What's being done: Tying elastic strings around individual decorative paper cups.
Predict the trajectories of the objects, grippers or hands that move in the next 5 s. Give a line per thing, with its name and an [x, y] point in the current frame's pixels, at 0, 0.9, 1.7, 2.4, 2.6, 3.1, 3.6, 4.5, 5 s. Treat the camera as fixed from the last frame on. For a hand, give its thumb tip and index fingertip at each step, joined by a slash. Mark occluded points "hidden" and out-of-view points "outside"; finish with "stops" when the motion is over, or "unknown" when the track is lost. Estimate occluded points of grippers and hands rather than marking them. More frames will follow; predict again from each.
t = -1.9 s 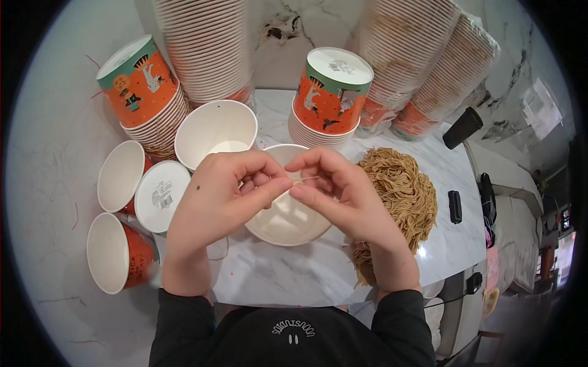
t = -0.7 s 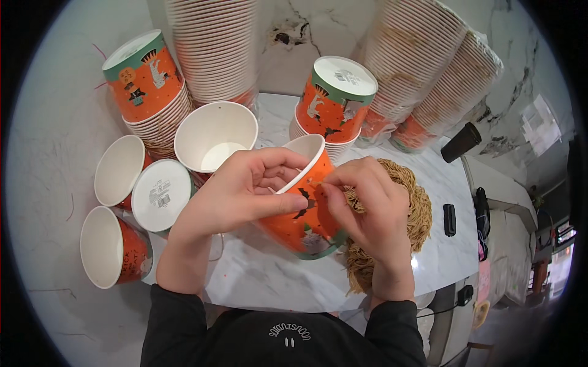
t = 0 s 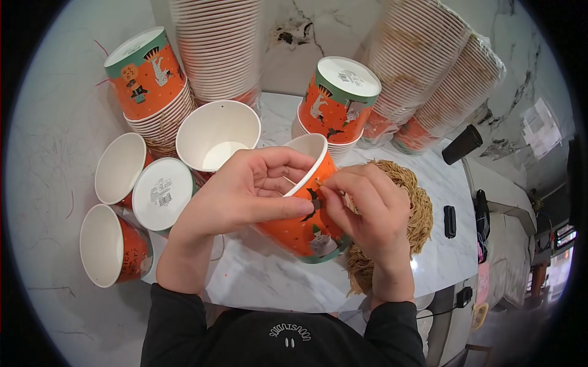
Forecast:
orange Halloween paper cup: [305, 209] [310, 211] [310, 233] [309, 241] [309, 235] [300, 240] stops
tan elastic string: [321, 183] [332, 176] [314, 177] [305, 183] [310, 180] [255, 243] [256, 233] [260, 224] [260, 224]
left hand: [307, 209]/[319, 169] [312, 180]/[317, 185] [306, 181]/[303, 173] [300, 166]/[296, 181] [303, 174]/[290, 186] [288, 183]/[279, 180] [283, 178]/[276, 170] [293, 173]/[289, 169] [296, 178]/[299, 173]
right hand: [330, 191]/[335, 183] [354, 180]/[352, 168] [327, 192]/[324, 173] [315, 187]/[317, 179] [315, 182]/[317, 174] [302, 187]/[299, 178] [300, 174]/[302, 168] [300, 181]/[304, 168] [307, 184]/[312, 173]

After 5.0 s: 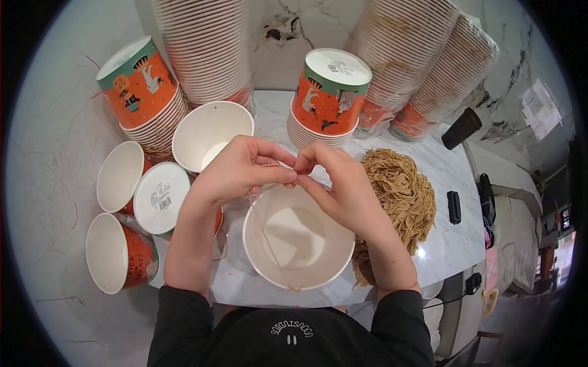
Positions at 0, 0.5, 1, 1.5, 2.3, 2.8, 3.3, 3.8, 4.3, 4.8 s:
orange Halloween paper cup: [298, 234] [300, 234] [296, 234] [290, 231] [285, 225] stops
tan elastic string: [258, 220] [262, 218] [262, 217] [260, 214] [255, 209] [252, 208] [256, 208] [250, 210] [254, 207] [255, 211]
left hand: [291, 172]/[294, 167] [292, 187]/[294, 181] [287, 166]/[286, 168] [281, 162]/[280, 163] [282, 160]/[281, 162] [282, 159]/[284, 160] [281, 154]/[283, 155] [284, 159]/[289, 163] [284, 158]/[284, 159] [279, 161]/[281, 157]
right hand: [302, 178]/[306, 166] [305, 179]/[306, 165] [300, 180]/[300, 171] [288, 178]/[295, 164] [287, 174]/[295, 171] [293, 172]/[298, 165] [296, 165]/[299, 160] [298, 163]/[301, 160] [295, 173]/[298, 164] [294, 168]/[298, 161]

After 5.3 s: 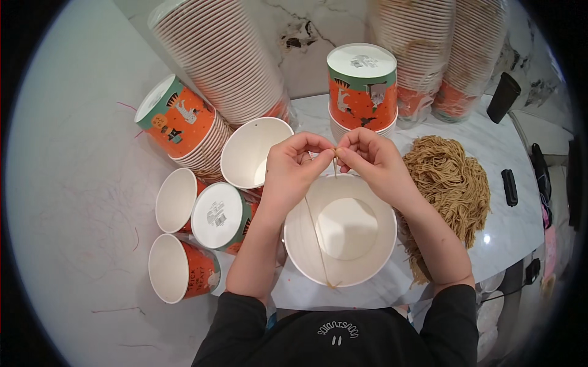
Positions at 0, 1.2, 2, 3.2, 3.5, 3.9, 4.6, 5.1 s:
orange Halloween paper cup: [340, 230] [339, 231] [336, 228] [332, 231] [333, 231] [333, 227] [320, 236] [289, 158]
tan elastic string: [311, 213] [310, 213] [310, 211] [301, 211] [302, 212] [305, 209] [288, 179] [243, 254]
left hand: [329, 152]/[328, 150] [321, 160]/[323, 157] [325, 164]/[325, 164] [310, 156]/[312, 159] [311, 157]/[312, 160] [310, 155]/[306, 136] [251, 176]/[219, 185] [200, 318]/[141, 308]
right hand: [339, 151]/[338, 151] [335, 161]/[334, 164] [336, 169]/[338, 161] [340, 183]/[344, 177] [343, 182]/[347, 177] [331, 178]/[333, 163] [333, 201]/[332, 187] [343, 166]/[335, 163]

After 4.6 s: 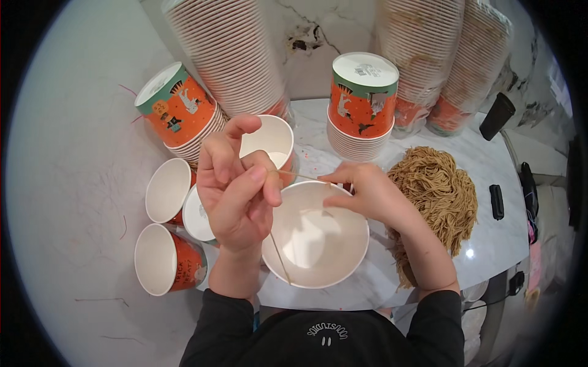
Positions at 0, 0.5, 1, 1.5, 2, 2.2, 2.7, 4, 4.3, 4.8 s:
orange Halloween paper cup: [315, 234] [301, 151] [185, 193] [233, 215] [252, 223] [261, 231] [253, 156] [275, 147] stops
orange Halloween paper cup: [268, 149] [268, 149] [268, 149] [268, 149] [268, 149] [268, 149] [314, 218] [316, 235] stops
short stack of orange paper cups: [197, 216] [197, 216] [197, 216] [244, 286] [268, 295] hidden hidden hidden hidden hidden
tan elastic string: [292, 175] [248, 244] hidden hidden hidden hidden hidden hidden hidden hidden
tan elastic string: hidden hidden hidden hidden hidden hidden hidden hidden [449, 150] [354, 199]
left hand: [256, 169]/[223, 175] [197, 309]/[135, 298] [224, 264]/[211, 261] [247, 266]/[194, 235] [272, 278]/[199, 247] [295, 277]/[227, 249] [269, 202]/[227, 179] [320, 204]/[315, 176] [325, 204]/[316, 177] [340, 209]/[348, 199]
right hand: [327, 202]/[326, 189] [340, 168]/[331, 166] [222, 191]/[206, 149] [278, 210]/[252, 177] [317, 215]/[304, 195] [304, 195]/[296, 171] [379, 226]/[382, 212] [430, 152]/[435, 148] [429, 145]/[435, 140] [369, 203]/[369, 196]

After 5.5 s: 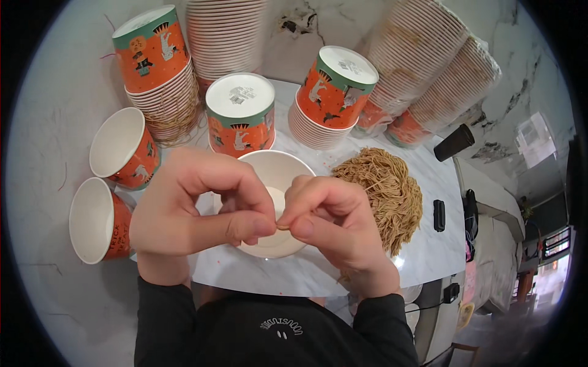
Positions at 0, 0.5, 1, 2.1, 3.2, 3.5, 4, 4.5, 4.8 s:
orange Halloween paper cup: [274, 202] [274, 202] [269, 191] [301, 190] [274, 184] [300, 201] [289, 221] [315, 246] [313, 236]
tan elastic string: [277, 226] [311, 193] [352, 177] [325, 165] [318, 171] [308, 179] [309, 179] [302, 190] [304, 177]
left hand: [268, 219]/[264, 217] [305, 186]/[299, 202] [317, 232]/[320, 202] [294, 188]/[319, 155] [302, 167]/[302, 178] [305, 173]/[308, 182] [297, 175]/[301, 164] [305, 191]/[322, 171] [301, 174]/[311, 157]
right hand: [297, 228]/[287, 213] [316, 199]/[313, 187] [362, 179]/[361, 171] [330, 171]/[333, 163] [337, 177]/[339, 172] [321, 183]/[325, 156] [312, 191]/[309, 179] [311, 193]/[306, 183] [313, 180]/[311, 171]

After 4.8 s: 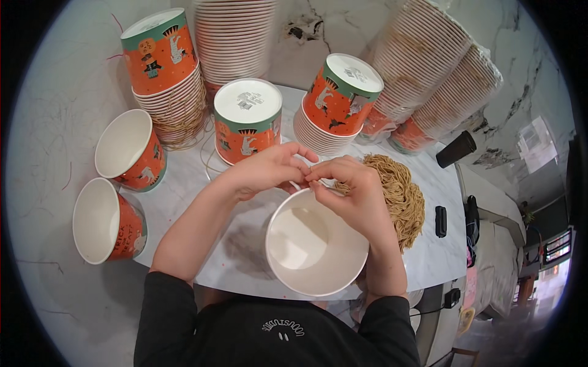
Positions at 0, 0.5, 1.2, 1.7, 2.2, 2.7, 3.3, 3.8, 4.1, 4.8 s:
orange Halloween paper cup: [316, 240] [310, 231] [311, 234] [306, 232] [304, 228] [306, 229] [303, 236] [297, 251] [296, 257] [299, 247]
tan elastic string: [308, 182] [316, 174] [313, 172] [311, 165] [308, 171] [306, 175] [303, 178] [276, 203] [269, 211] [286, 178]
left hand: [305, 179]/[314, 162] [310, 160]/[310, 151] [321, 155]/[319, 142] [308, 172]/[305, 164] [302, 171]/[299, 163] [297, 169]/[307, 158] [298, 171]/[316, 153] [299, 139]/[315, 132] [309, 141]/[333, 153] [291, 189]/[301, 161]
right hand: [317, 185]/[315, 176] [321, 175]/[320, 170] [319, 172]/[317, 168] [315, 170]/[314, 165] [314, 175]/[317, 166] [310, 179]/[313, 167] [309, 178]/[310, 170] [288, 205]/[287, 200] [282, 214]/[281, 209] [299, 189]/[299, 180]

